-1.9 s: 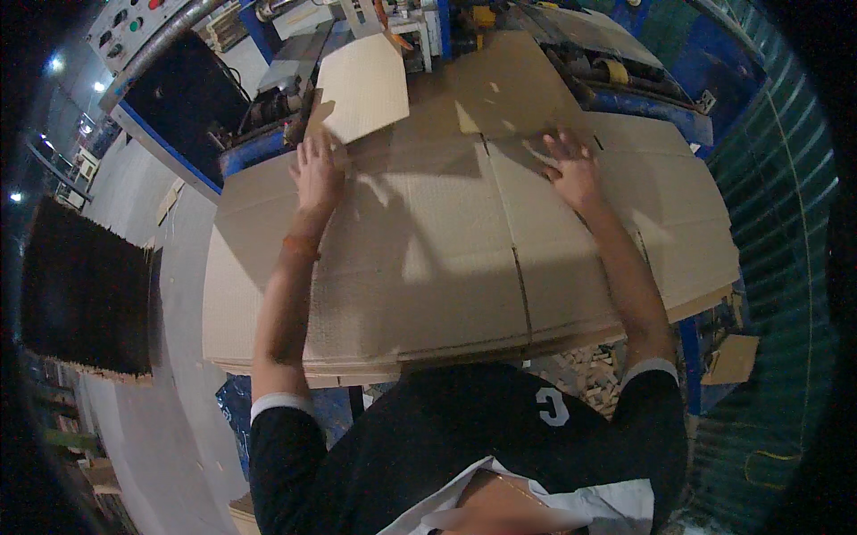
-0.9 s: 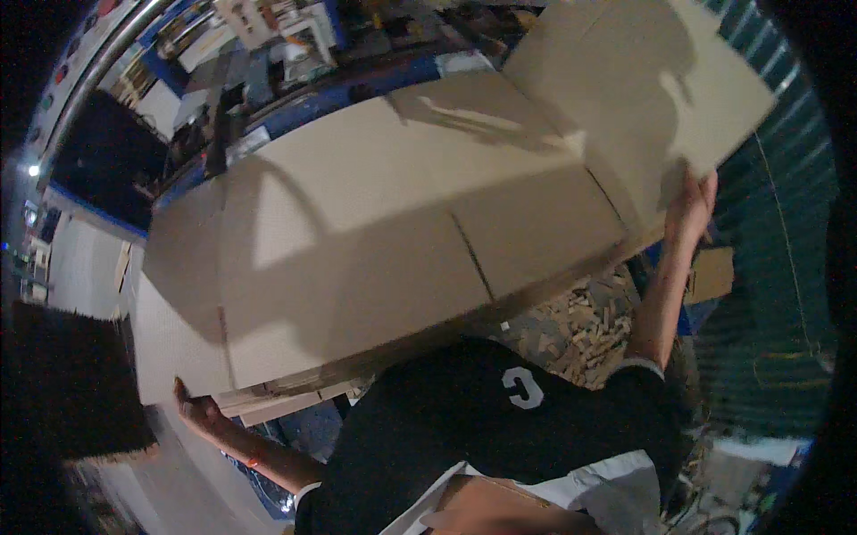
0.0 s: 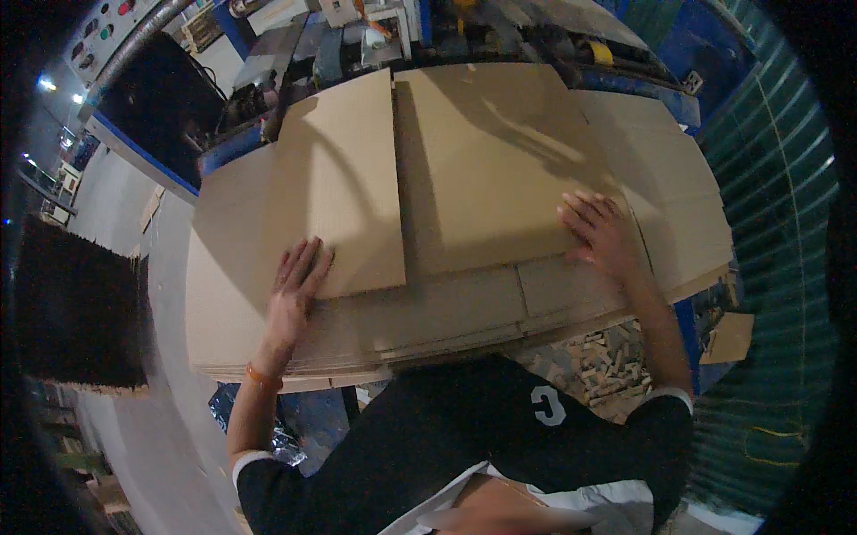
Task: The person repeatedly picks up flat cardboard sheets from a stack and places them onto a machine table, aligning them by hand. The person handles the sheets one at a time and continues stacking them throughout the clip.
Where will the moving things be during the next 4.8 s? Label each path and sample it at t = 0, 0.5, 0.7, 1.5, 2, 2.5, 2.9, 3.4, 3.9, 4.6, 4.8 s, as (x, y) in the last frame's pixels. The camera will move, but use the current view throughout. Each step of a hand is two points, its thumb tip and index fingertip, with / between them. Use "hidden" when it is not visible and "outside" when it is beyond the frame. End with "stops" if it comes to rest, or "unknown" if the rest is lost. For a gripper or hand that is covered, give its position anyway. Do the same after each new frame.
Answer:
slotted brown cardboard sheet: (442, 174) (430, 98) (441, 55) hidden hidden hidden hidden hidden hidden hidden hidden
slotted brown cardboard sheet: (449, 305) (449, 305) (449, 305) (457, 217) (446, 224) (436, 165) (429, 88) hidden hidden hidden hidden
slotted brown cardboard sheet: hidden hidden hidden hidden (665, 207) (665, 207) (665, 207) (495, 207) (453, 229) (443, 211) (444, 199)
left hand: (317, 283)/(330, 251) (312, 155)/(304, 122) (245, 220)/(214, 200) (173, 332)/(174, 323) (329, 339)/(346, 306) (327, 265)/(345, 231) (315, 160)/(311, 123) (205, 324)/(186, 334) (196, 344)/(192, 327) (339, 323)/(358, 288) (323, 315)/(334, 276)
right hand: (569, 256)/(564, 212) (520, 148)/(525, 125) (593, 180)/(604, 164) (744, 218)/(744, 207) (575, 320)/(563, 308) (564, 229)/(558, 200) (536, 147)/(548, 135) (672, 245)/(700, 244) (724, 247)/(735, 233) (564, 299)/(550, 277) (576, 246)/(573, 218)

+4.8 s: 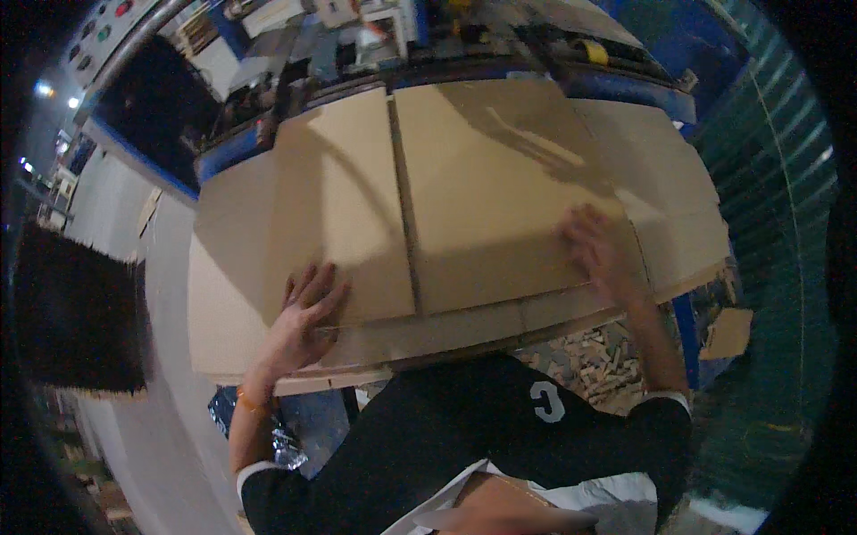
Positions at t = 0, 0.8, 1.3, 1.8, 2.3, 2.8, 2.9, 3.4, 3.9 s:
slotted brown cardboard sheet: (442, 198) (438, 195) (436, 179) (414, 113) (419, 44) hidden hidden hidden hidden
slotted brown cardboard sheet: (455, 328) (455, 328) (455, 328) (455, 328) (455, 328) (502, 199) (500, 202) (422, 229) (437, 208)
left hand: (321, 316)/(332, 276) (292, 240)/(268, 207) (354, 312)/(339, 254) (343, 184)/(337, 149) (200, 307)/(178, 300) (165, 319)/(145, 323) (151, 334)/(137, 335) (230, 346)/(221, 333) (325, 322)/(344, 287)
right hand: (574, 243)/(570, 215) (591, 143)/(602, 145) (574, 275)/(572, 218) (538, 168)/(539, 135) (654, 240)/(677, 232) (677, 229)/(692, 224) (702, 230)/(711, 229) (632, 305)/(638, 290) (567, 299)/(557, 277)

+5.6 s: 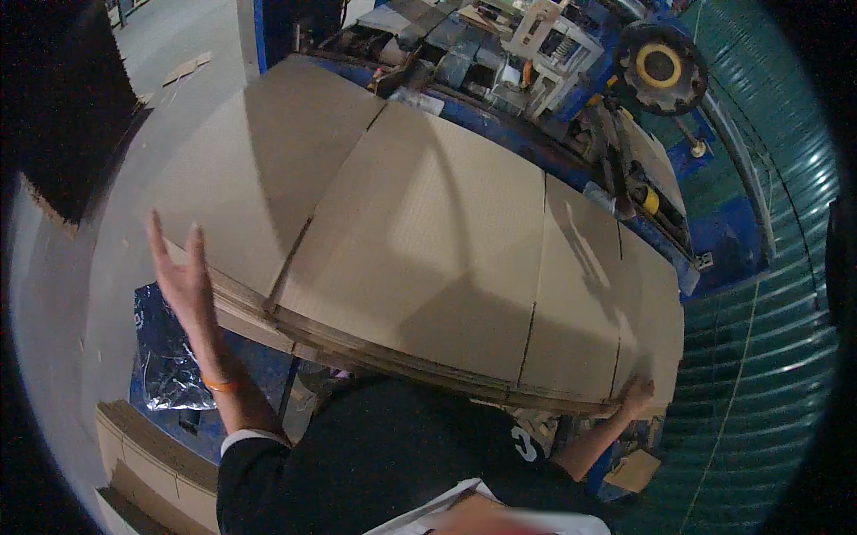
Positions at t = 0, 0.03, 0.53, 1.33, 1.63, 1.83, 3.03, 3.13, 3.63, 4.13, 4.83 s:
slotted brown cardboard sheet: (449, 247) (450, 248) (463, 258) (495, 224) (511, 167) (513, 149) hidden hidden hidden hidden hidden
slotted brown cardboard sheet: hidden hidden hidden (485, 284) (485, 284) (485, 284) (483, 261) (486, 263) (487, 249) (509, 176) hidden
slotted brown cardboard sheet: hidden hidden hidden hidden hidden hidden hidden hidden (448, 366) (448, 366) (524, 279)
left hand: (210, 224)/(161, 208) (198, 217)/(151, 198) (195, 219)/(196, 203) (360, 268)/(400, 237) (422, 182)/(448, 148) (421, 152)/(433, 113) (182, 222)/(181, 212) (199, 234)/(196, 220) (348, 302)/(391, 283) (404, 181)/(435, 155) (184, 222)/(164, 218)
right hand: (639, 367)/(647, 369) (641, 370)/(648, 372) (677, 395)/(690, 387) (541, 349)/(554, 317) (557, 259)/(568, 234) (565, 238)/(575, 220) (676, 385)/(689, 377) (634, 400)/(650, 390) (548, 381)/(547, 361) (553, 273)/(566, 242) (620, 382)/(638, 386)

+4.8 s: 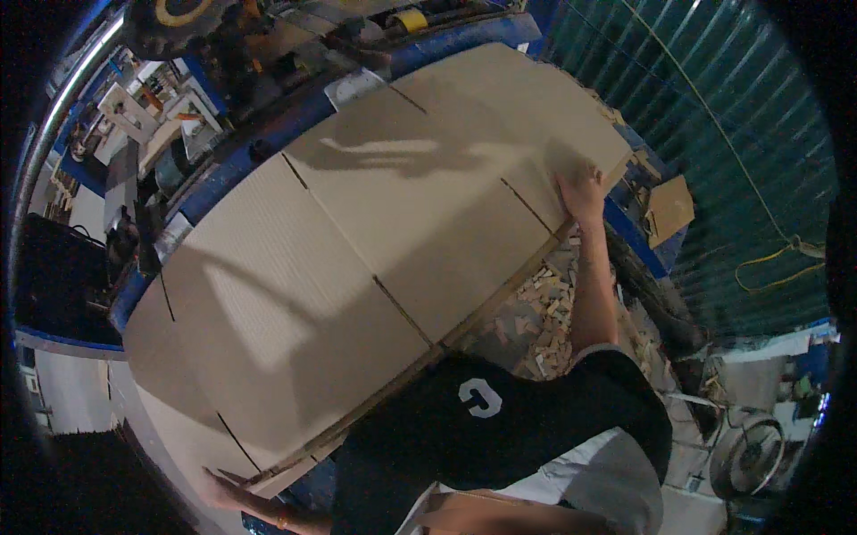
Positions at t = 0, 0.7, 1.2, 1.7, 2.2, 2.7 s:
slotted brown cardboard sheet: (351, 243) (301, 292) (310, 280) (276, 248) (233, 168) hidden
slotted brown cardboard sheet: hidden hidden (516, 136) (516, 136) (516, 136) (341, 249)
left hand: (202, 467)/(196, 478) (176, 479)/(169, 472) (303, 415)/(301, 378) (272, 372)/(262, 338) (212, 255)/(191, 222) (207, 458)/(191, 471)
right hand: (563, 175)/(582, 158) (619, 113)/(618, 101) (465, 312)/(448, 313) (421, 277)/(390, 247) (343, 174)/(332, 144) (566, 178)/(581, 161)

